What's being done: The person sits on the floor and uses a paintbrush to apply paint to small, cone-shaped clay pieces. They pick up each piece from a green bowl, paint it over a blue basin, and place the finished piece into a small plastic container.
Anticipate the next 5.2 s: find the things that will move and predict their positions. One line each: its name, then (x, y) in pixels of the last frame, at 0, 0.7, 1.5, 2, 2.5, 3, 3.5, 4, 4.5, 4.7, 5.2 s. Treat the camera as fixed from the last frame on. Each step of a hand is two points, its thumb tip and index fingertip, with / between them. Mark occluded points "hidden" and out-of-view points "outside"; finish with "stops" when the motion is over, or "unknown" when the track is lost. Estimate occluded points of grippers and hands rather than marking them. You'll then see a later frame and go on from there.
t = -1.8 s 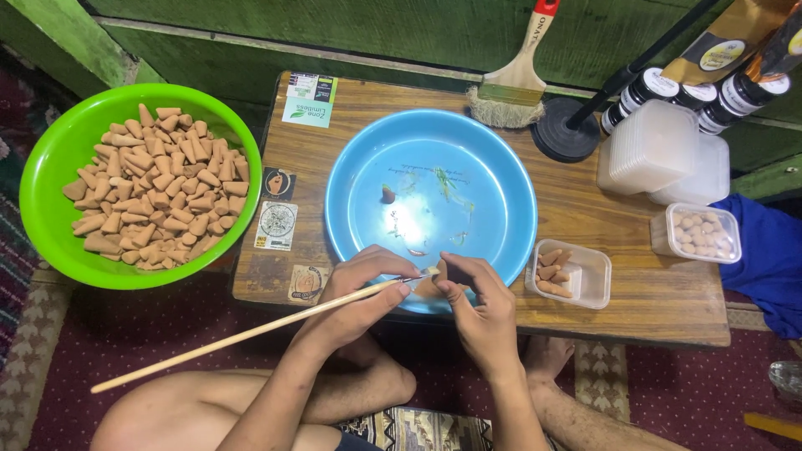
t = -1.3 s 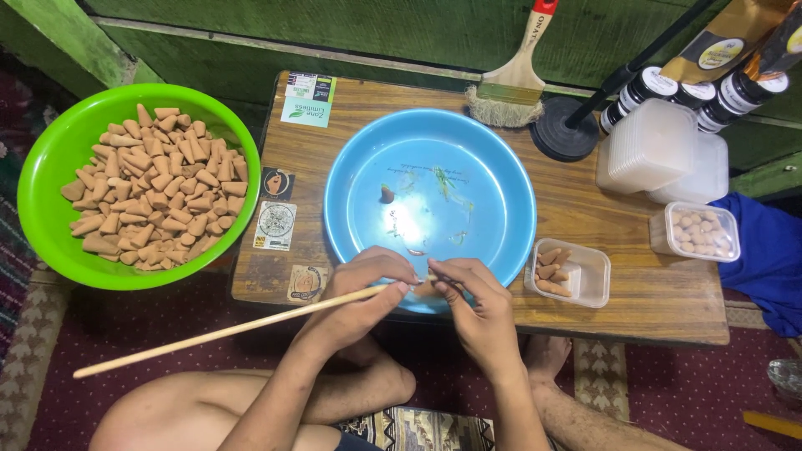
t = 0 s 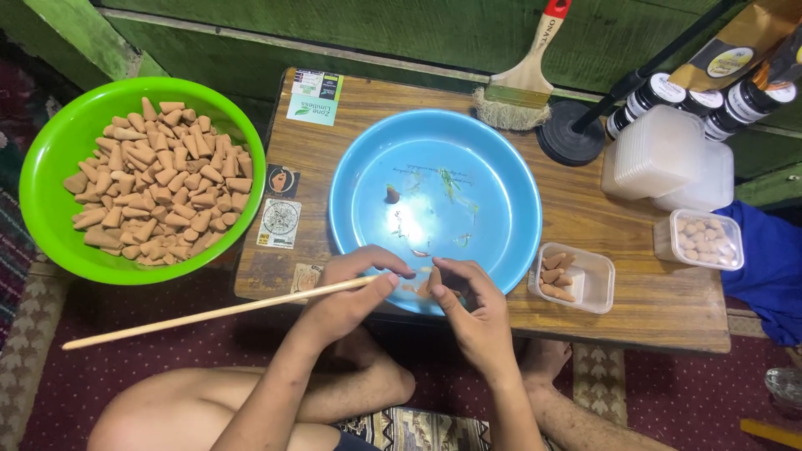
long thin wooden paintbrush: (248, 307) (260, 327) (366, 314) (379, 306) (390, 305) (397, 298) stops
small brown clay cone: (435, 278) (442, 279) (465, 273) (466, 267) (463, 272) (465, 266) (428, 285) (436, 286) (462, 291) (498, 289) (592, 281)
left hand: (398, 275)/(409, 275) (406, 285)/(415, 279) (405, 273)/(411, 252) (400, 268)/(417, 258) (405, 280)/(420, 260) (393, 279)/(419, 262) (424, 286)/(422, 279) (424, 283)/(427, 282) (455, 292)/(450, 294) (493, 282)/(487, 286) (589, 272)/(584, 272)
right hand: (435, 285)/(432, 262) (443, 283)/(436, 261) (476, 268)/(467, 251) (465, 273)/(468, 248) (459, 278)/(461, 257) (460, 281)/(473, 245) (439, 291)/(431, 268) (442, 294)/(440, 278) (461, 297)/(465, 289) (492, 295)/(497, 284) (595, 287)/(601, 279)

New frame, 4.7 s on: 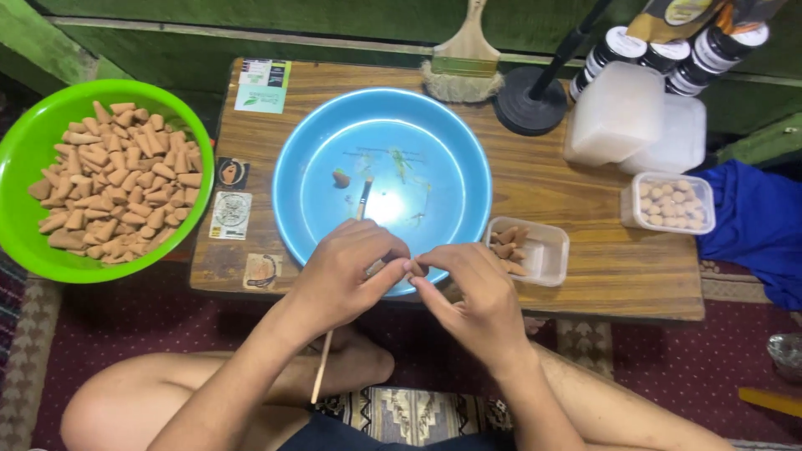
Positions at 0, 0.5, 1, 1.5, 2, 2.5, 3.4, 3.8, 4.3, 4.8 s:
small brown clay cone: (417, 268) (528, 255) hidden hidden hidden hidden hidden hidden hidden hidden
small brown clay cone: (340, 179) (340, 179) (340, 179) (340, 179) (340, 179) (340, 179) (340, 179) (340, 179) (342, 184) (385, 243)
left hand: (411, 260)/(409, 265) (525, 245)/(521, 245) (545, 231)/(533, 234) (539, 238)/(532, 238) (535, 233)/(540, 225) (518, 234)/(517, 230) (476, 245)/(453, 249) (333, 190)/(326, 184) (339, 183)/(339, 178) (355, 229)/(352, 221)
right hand: (412, 274)/(414, 262) (532, 260)/(535, 251) (554, 250)/(560, 240) (546, 258)/(553, 249) (545, 253)/(551, 246) (536, 246)/(544, 241) (529, 269)/(522, 254) (409, 264)/(396, 265) (396, 242)/(379, 240) (384, 250)/(385, 235)

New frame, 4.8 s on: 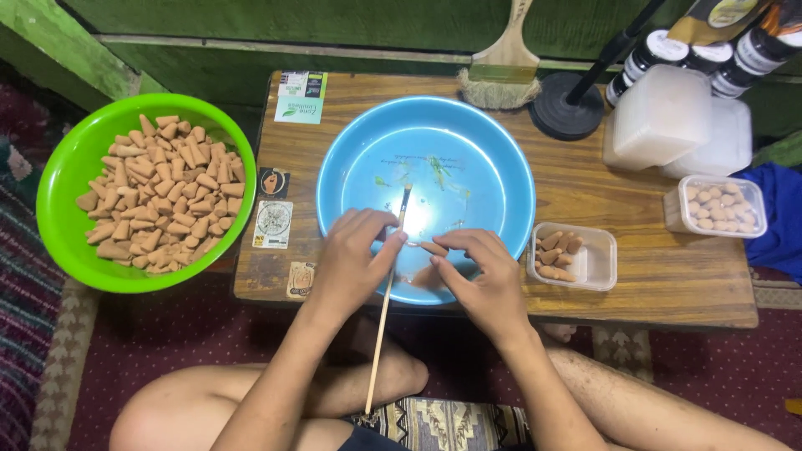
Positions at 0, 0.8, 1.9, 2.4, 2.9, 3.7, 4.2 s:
long thin wooden paintbrush: (387, 297) (286, 293) (288, 307) (282, 310) (296, 312) (293, 317) (273, 322)
small brown clay cone: (434, 248) (452, 266) (460, 271) (456, 273) (459, 275) (456, 269) (449, 270)
left hand: (404, 235)/(400, 227) (359, 238)/(360, 211) (411, 278)/(416, 276) (403, 277)/(410, 272) (414, 288)/(427, 282) (411, 284)/(428, 282) (404, 285)/(420, 284)
right hand: (434, 255)/(435, 241) (435, 278)/(446, 255) (443, 273)/(463, 258) (451, 276)/(460, 265) (451, 279)/(462, 274) (451, 271)/(461, 261) (444, 272)/(451, 265)

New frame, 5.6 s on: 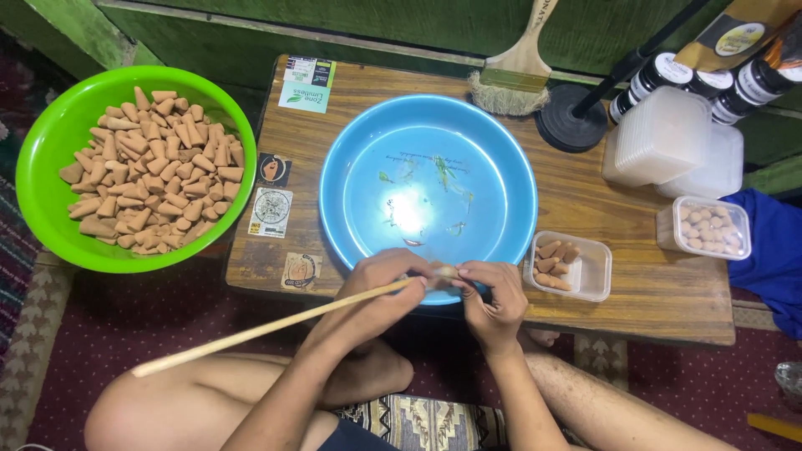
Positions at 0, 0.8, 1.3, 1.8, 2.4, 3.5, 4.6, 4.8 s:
long thin wooden paintbrush: (298, 317) (286, 328) (308, 331) (287, 329) (281, 330) (292, 334) (304, 329) (288, 332)
left hand: (420, 280)/(435, 278) (420, 275)/(434, 268) (423, 277)/(437, 277) (422, 282)/(436, 287) (414, 278)/(421, 288) (420, 274)/(428, 278) (426, 282)/(438, 285) (427, 284)/(441, 285)

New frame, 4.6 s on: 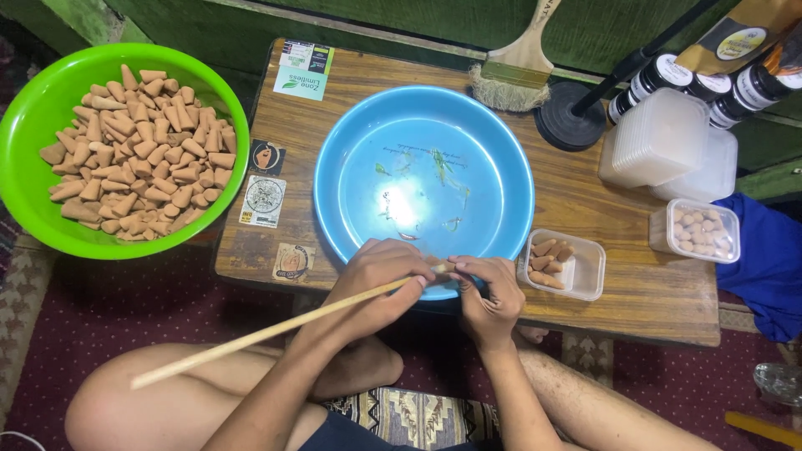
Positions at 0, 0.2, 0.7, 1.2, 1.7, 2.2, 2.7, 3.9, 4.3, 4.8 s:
long thin wooden paintbrush: (296, 322) (279, 325) (293, 321) (278, 317) (304, 324) (267, 315) (287, 325) (378, 351) (333, 339) (279, 316)
left hand: (421, 278)/(434, 281) (422, 279)/(437, 281) (418, 277)/(432, 280) (421, 285)/(435, 284) (413, 281)/(423, 283) (413, 274)/(422, 277) (424, 282)/(435, 283) (444, 280)/(442, 271) (429, 266)/(436, 266) (412, 274)/(410, 277)

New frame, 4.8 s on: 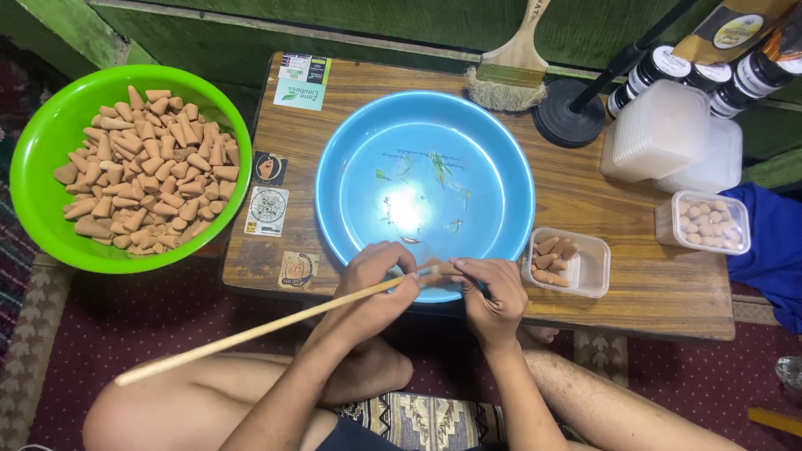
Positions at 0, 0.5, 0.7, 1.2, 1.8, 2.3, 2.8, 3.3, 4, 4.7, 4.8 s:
long thin wooden paintbrush: (283, 322) (283, 313) (285, 322) (265, 305) (366, 349) (382, 351) (294, 317) (311, 344) (282, 324) (319, 351) (304, 347)
left hand: (413, 277)/(412, 280) (420, 281)/(420, 277) (410, 274)/(409, 275) (411, 275)/(414, 273) (432, 273)/(433, 263) (439, 278)/(438, 270) (427, 286)/(422, 283) (418, 277)/(413, 280) (416, 278)/(421, 275) stops

